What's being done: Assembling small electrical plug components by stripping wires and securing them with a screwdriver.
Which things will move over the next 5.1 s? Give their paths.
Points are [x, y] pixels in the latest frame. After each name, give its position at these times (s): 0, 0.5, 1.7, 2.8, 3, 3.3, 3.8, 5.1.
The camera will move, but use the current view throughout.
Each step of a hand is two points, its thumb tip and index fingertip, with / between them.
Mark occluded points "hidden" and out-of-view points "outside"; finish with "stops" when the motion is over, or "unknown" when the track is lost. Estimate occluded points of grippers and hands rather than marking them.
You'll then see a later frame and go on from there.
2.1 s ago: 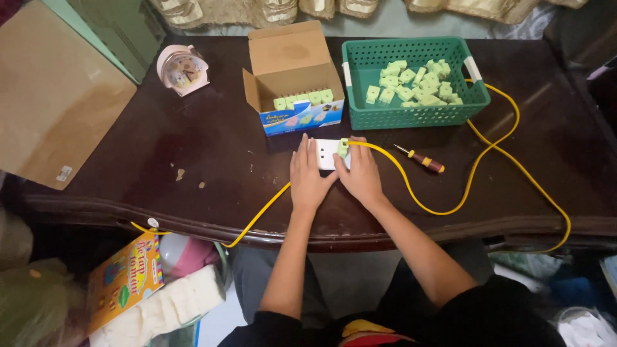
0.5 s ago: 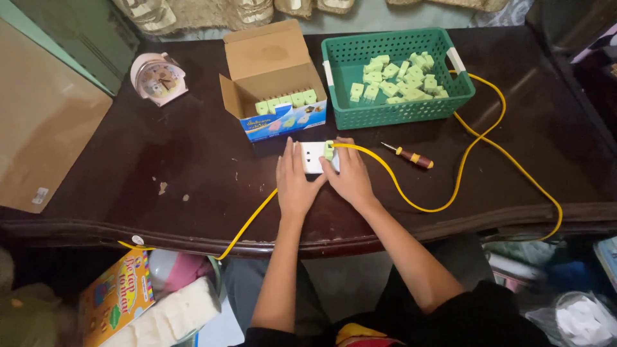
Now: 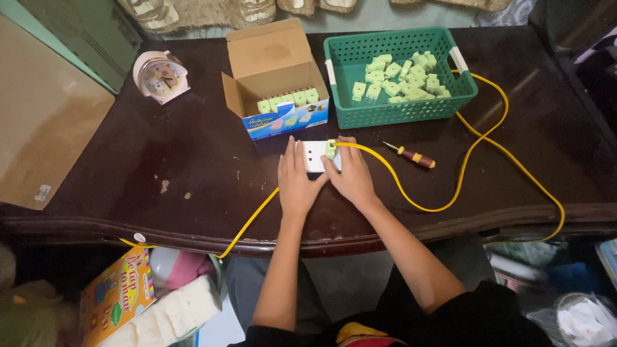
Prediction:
light green plug housing: [331, 148] [331, 149] [348, 141] [376, 179] [377, 181] [374, 181] [374, 182] [370, 184]
yellow electrical cable: [462, 174] [462, 174] [475, 178] [507, 183] [508, 180] [507, 177] [509, 179] [510, 181]
maroon and yellow screwdriver: [413, 156] [413, 156] [413, 156] [410, 156] [411, 155] [427, 159] [401, 161] [377, 168]
left hand: [332, 171]/[300, 142] [331, 171]/[300, 141] [337, 174]/[299, 141] [382, 190]/[375, 172] [380, 189]/[373, 173] [379, 190]/[371, 170] [379, 191]/[370, 175] [375, 194]/[368, 179]
right hand: [323, 159]/[335, 143] [323, 159]/[334, 143] [340, 149]/[350, 141] [423, 170]/[439, 159] [422, 165]/[430, 165] [448, 147]/[446, 145] [414, 151]/[411, 143] [383, 161]/[370, 149]

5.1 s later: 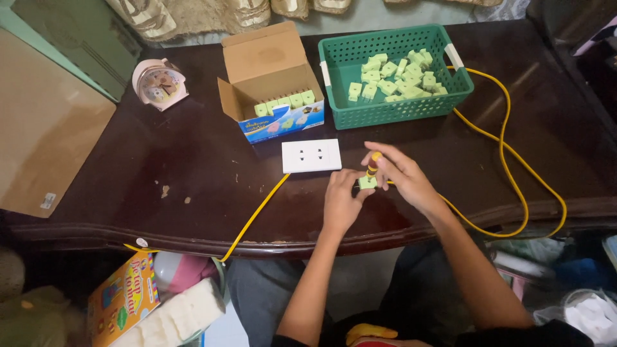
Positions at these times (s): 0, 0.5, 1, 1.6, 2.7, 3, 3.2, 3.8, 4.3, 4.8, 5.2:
right hand: [379, 158]/[366, 146] [380, 150]/[366, 144] [377, 154]/[378, 148] [379, 150]/[367, 142] [373, 159]/[370, 153] [381, 152]/[373, 148] [384, 146]/[372, 142] [381, 146]/[383, 136] [379, 151]/[371, 140] [371, 157]/[377, 142] [369, 153]/[375, 148]

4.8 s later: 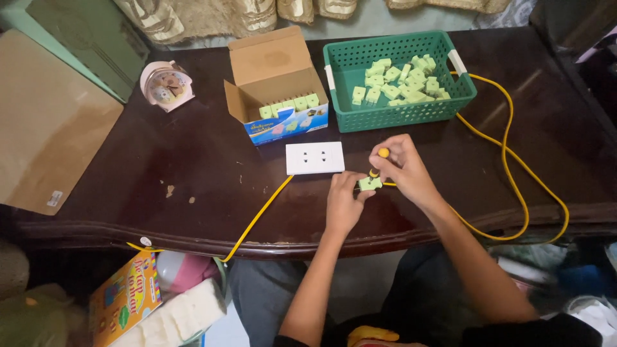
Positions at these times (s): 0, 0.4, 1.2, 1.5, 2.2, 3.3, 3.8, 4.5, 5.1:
right hand: [374, 159]/[380, 144] [372, 156]/[378, 150] [372, 157]/[374, 145] [373, 155]/[373, 151] [379, 157]/[379, 152] [376, 158]/[382, 140] [392, 148]/[379, 135] [387, 152]/[385, 139] [391, 148]/[383, 135]

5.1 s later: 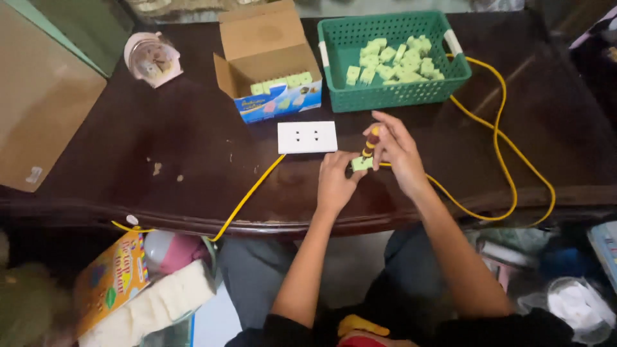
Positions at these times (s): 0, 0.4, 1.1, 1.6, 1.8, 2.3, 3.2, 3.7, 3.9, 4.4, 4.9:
light green plug housing: [362, 164] [361, 161] [361, 162] [361, 163] [360, 161] [359, 163] [360, 162] [361, 162] [361, 162] [363, 179] [363, 180]
maroon and yellow screwdriver: [371, 144] [370, 149] [372, 149] [370, 147] [371, 149] [370, 148] [368, 147] [371, 146] [380, 140] [383, 149] [383, 147]
left hand: [365, 172]/[358, 158] [364, 172]/[357, 156] [363, 171]/[357, 156] [363, 172]/[357, 155] [362, 171]/[356, 155] [362, 171]/[356, 155] [362, 172]/[355, 149] [362, 172]/[355, 148] [362, 172]/[352, 144] [363, 191]/[349, 151] [381, 191]/[362, 160]
right hand: [382, 128]/[373, 115] [377, 133]/[373, 125] [387, 127]/[373, 121] [380, 127]/[370, 122] [373, 133]/[375, 120] [378, 129]/[373, 117] [375, 131]/[371, 126] [376, 128]/[376, 122] [389, 121]/[388, 117] [392, 130]/[390, 129] [394, 130]/[393, 130]

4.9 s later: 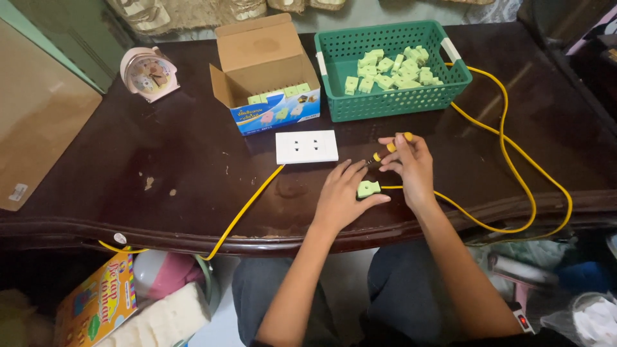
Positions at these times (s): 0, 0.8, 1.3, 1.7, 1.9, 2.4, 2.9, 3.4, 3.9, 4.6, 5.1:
maroon and yellow screwdriver: [389, 148] [414, 152] [415, 151] [415, 151] [415, 151] [415, 151] [415, 151] [415, 151] [415, 151] [407, 147] [392, 161]
small metal plug prong: hidden hidden hidden hidden hidden hidden hidden [356, 173] [351, 178] [338, 180] [341, 181]
left hand: [387, 200]/[367, 169] [367, 206]/[357, 178] [367, 202]/[362, 183] [363, 186]/[359, 177] [360, 180]/[363, 175] [366, 207]/[357, 170] [367, 194]/[355, 162] [354, 176]/[354, 172] [349, 180]/[348, 178] [338, 185]/[334, 184] [337, 183]/[332, 187]
right hand: [399, 136]/[397, 137] [416, 160]/[428, 151] [383, 187]/[388, 185] [381, 185]/[386, 183] [381, 185]/[385, 183] [383, 185]/[385, 185] [388, 173]/[389, 172] [387, 171]/[388, 173] [391, 162]/[391, 156] [401, 153]/[408, 150] [379, 166]/[386, 152]

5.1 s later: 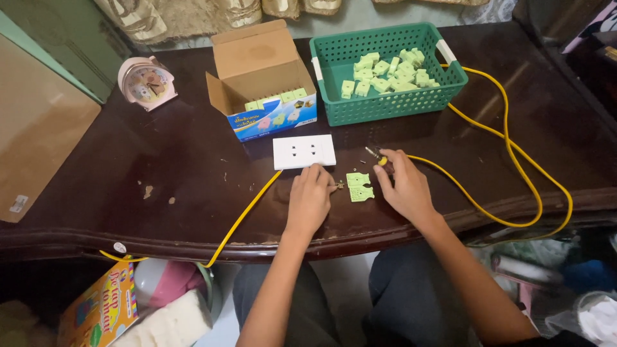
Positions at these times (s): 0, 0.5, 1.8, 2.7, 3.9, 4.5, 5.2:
maroon and yellow screwdriver: [387, 164] [380, 168] [373, 174] [375, 177] [375, 180] [372, 178] [374, 186]
small metal plug prong: [337, 185] [342, 164] [346, 161] [349, 163] stops
left hand: [334, 186]/[329, 191] [336, 166]/[336, 167] [343, 167]/[341, 161] [347, 171]/[345, 164] [349, 172]/[347, 165] stops
right hand: [376, 169]/[382, 155] [367, 171]/[373, 159] [363, 179]/[371, 168] [366, 180]/[375, 169] [368, 177]/[376, 169] [365, 174]/[368, 166] [371, 180]/[377, 171]

